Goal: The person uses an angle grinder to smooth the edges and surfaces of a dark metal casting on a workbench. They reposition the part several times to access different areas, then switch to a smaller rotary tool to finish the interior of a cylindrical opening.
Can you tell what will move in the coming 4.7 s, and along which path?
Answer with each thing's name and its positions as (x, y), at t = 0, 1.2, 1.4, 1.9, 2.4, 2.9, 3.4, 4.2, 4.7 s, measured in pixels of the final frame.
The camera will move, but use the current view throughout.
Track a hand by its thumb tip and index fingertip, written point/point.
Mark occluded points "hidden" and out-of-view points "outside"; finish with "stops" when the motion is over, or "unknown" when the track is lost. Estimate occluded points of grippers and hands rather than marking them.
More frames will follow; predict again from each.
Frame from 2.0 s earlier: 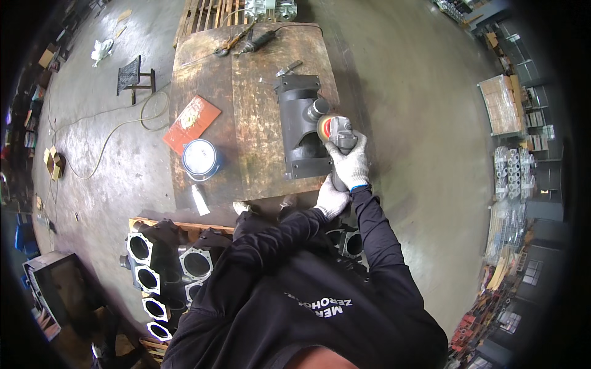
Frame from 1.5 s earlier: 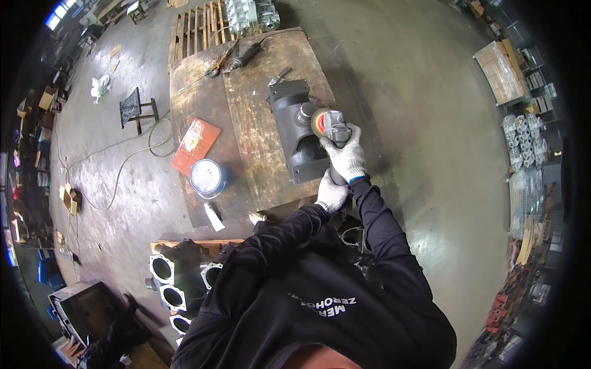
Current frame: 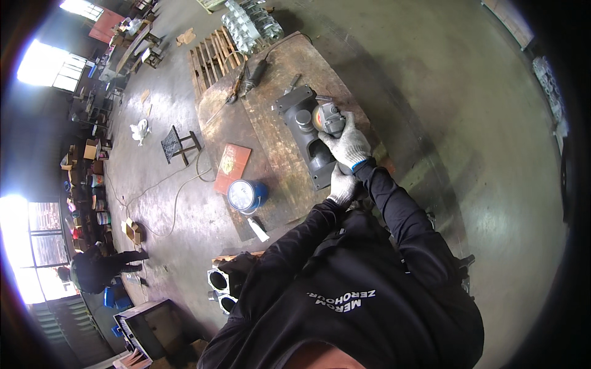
angle grinder with red wheel: (335, 130) (331, 126) (329, 125) (331, 120) (327, 121) (322, 116) (333, 118) (327, 112) (334, 121)
left hand: (358, 166)/(351, 155) (361, 152)/(351, 145) (365, 152)/(354, 145) (368, 144)/(355, 137) (363, 143)/(348, 139) (362, 135)/(346, 133) (366, 131)/(357, 130) (361, 114)/(350, 117) (365, 120)/(356, 119)
right hand: (322, 135)/(341, 116) (323, 131)/(333, 109) (321, 131)/(331, 106) (321, 127)/(332, 101) (323, 126)/(323, 100) (324, 122)/(320, 96) (331, 125)/(327, 100) (327, 118)/(314, 98) (338, 129)/(321, 107)

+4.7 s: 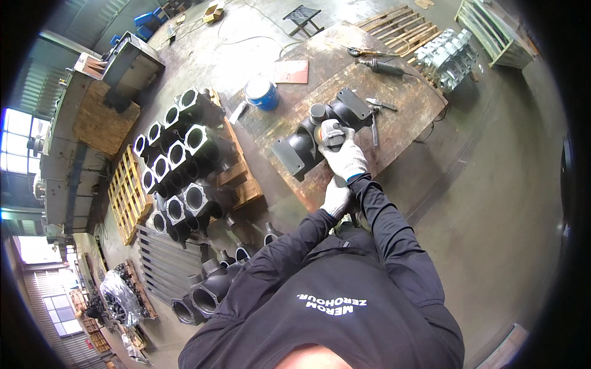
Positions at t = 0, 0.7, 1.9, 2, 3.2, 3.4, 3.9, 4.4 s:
angle grinder with red wheel: (335, 145) (349, 104) (440, 121) (443, 121) (432, 67) (423, 65) (410, 75) (404, 78)
dark metal casting with flanges: (316, 133) (316, 133) (316, 133) (316, 133) (326, 130) stops
left hand: (347, 178)/(348, 170) (367, 149)/(363, 141) (394, 159)/(376, 151) (380, 155)/(364, 149) (304, 129)/(297, 132) (304, 130)/(301, 131) (301, 136)/(299, 137) (305, 134)/(305, 133)
right hand: (322, 148)/(345, 129) (333, 121)/(351, 96) (422, 130)/(440, 123) (428, 129)/(445, 124) (438, 99)/(450, 87) (431, 99)/(440, 85) (421, 109)/(423, 96) (416, 113)/(414, 99)

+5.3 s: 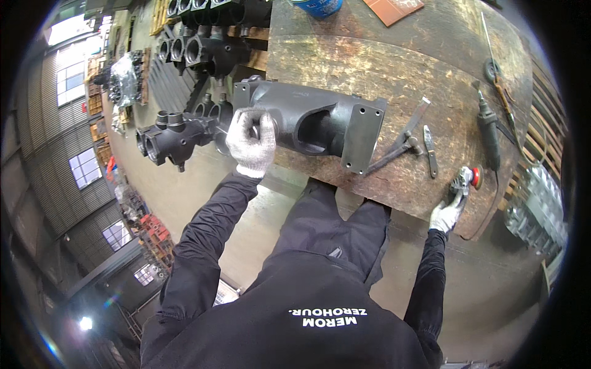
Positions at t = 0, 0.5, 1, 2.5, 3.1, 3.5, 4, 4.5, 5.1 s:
dark metal casting with flanges: (305, 121) (259, 122) (379, 117) (277, 159) (276, 159) (300, 121) (301, 123) (296, 130) (296, 130)
left hand: (266, 115)/(265, 117) (273, 138)/(265, 118) (248, 129)/(249, 122) (218, 175)/(230, 176) (248, 193)/(253, 193) (317, 102)/(305, 116) (312, 105)/(298, 119) (227, 174)/(223, 161) (284, 210)/(288, 214)
right hand: (446, 202)/(465, 189) (437, 185)/(445, 185) (439, 147)/(444, 147) (334, 108)/(340, 129) (398, 120)/(397, 122) (422, 200)/(421, 196) (339, 181)/(345, 170) (442, 210)/(464, 216) (441, 196)/(454, 194)

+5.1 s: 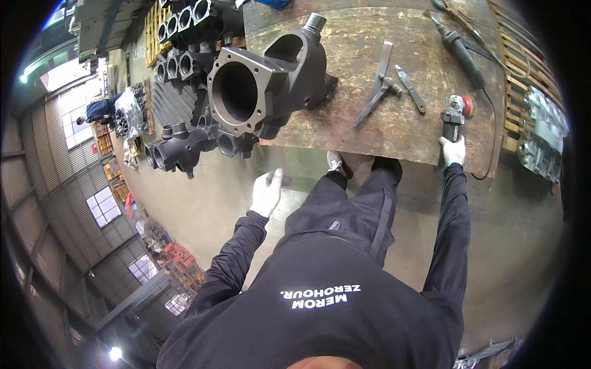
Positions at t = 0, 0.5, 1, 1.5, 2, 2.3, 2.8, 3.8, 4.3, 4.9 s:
angle grinder with red wheel: (452, 128) (377, 194) (337, 197) (308, 132) (290, 129) (285, 124) (275, 126) (250, 75) (268, 37) (254, 54)
left hand: (278, 171)/(284, 177) (316, 220)/(319, 183) (323, 243)/(326, 202) (334, 201)/(344, 171) (307, 191)/(321, 174) (307, 180)/(319, 163) (295, 183)/(305, 168) (272, 104)/(277, 89) (288, 78)/(295, 65) (271, 84)/(278, 70)
right hand: (441, 139)/(454, 134) (364, 200)/(374, 180) (314, 194)/(369, 192) (258, 142)/(298, 110) (249, 133)/(287, 105) (243, 135)/(276, 106) (237, 137)/(266, 104) (220, 104)/(230, 55) (222, 68)/(247, 15) (224, 77)/(243, 26)

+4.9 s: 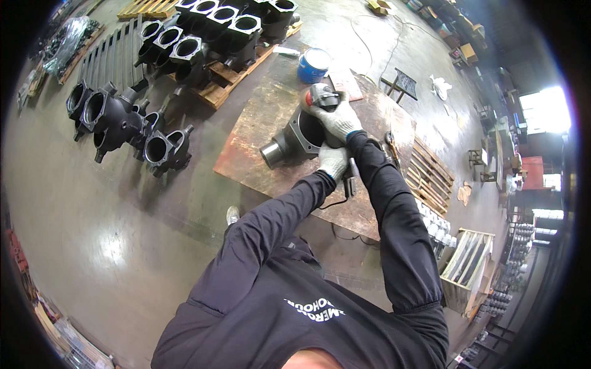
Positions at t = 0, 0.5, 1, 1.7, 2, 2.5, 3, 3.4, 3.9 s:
angle grinder with red wheel: (330, 111) (349, 110) (353, 112) (354, 128) (359, 156) (356, 154) (324, 173) (331, 171) (317, 165)
left hand: (353, 139)/(348, 133) (359, 147)/(357, 144) (364, 145)/(361, 143) (362, 165)/(361, 165) (364, 194)/(365, 185) (360, 189)/(359, 190) (323, 216)/(323, 204) (326, 210)/(324, 203) (319, 211)/(317, 200)
right hand: (315, 108)/(342, 93) (334, 106)/(363, 99) (336, 101)/(367, 96) (340, 118)/(367, 114) (346, 147)/(372, 143) (344, 141)/(371, 139) (310, 166)/(340, 160) (319, 159)/(347, 159) (305, 163)/(331, 151)

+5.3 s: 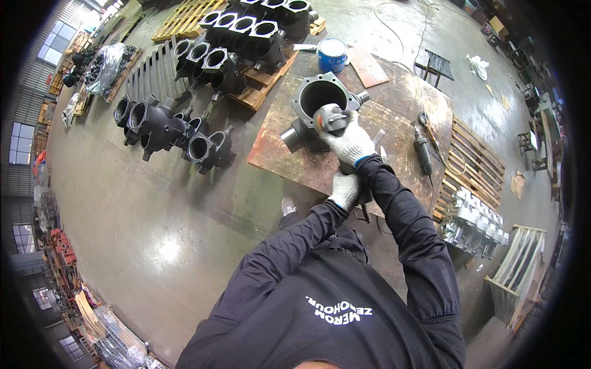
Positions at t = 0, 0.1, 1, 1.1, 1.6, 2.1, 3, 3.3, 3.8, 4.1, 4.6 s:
angle grinder with red wheel: (338, 132) (331, 130) (330, 108) (327, 112) (324, 109) (323, 110) (326, 105) (334, 104) (337, 104) (341, 103) (342, 104)
left hand: (352, 165)/(358, 159) (349, 166)/(356, 160) (348, 139)/(345, 132) (347, 141)/(346, 134) (346, 139)/(343, 135) (338, 137)/(340, 131) (351, 128)/(349, 124) (353, 132)/(348, 125) (360, 130)/(351, 122) (366, 134)/(361, 129) (366, 141)/(360, 132)
right hand: (323, 133)/(347, 113) (316, 132)/(340, 113) (308, 111)/(335, 92) (311, 114)/(338, 94) (311, 111)/(331, 93) (312, 112)/(330, 91) (313, 110)/(333, 85) (319, 110)/(336, 86) (320, 107)/(339, 87) (320, 104)/(344, 86) (326, 104)/(354, 90)

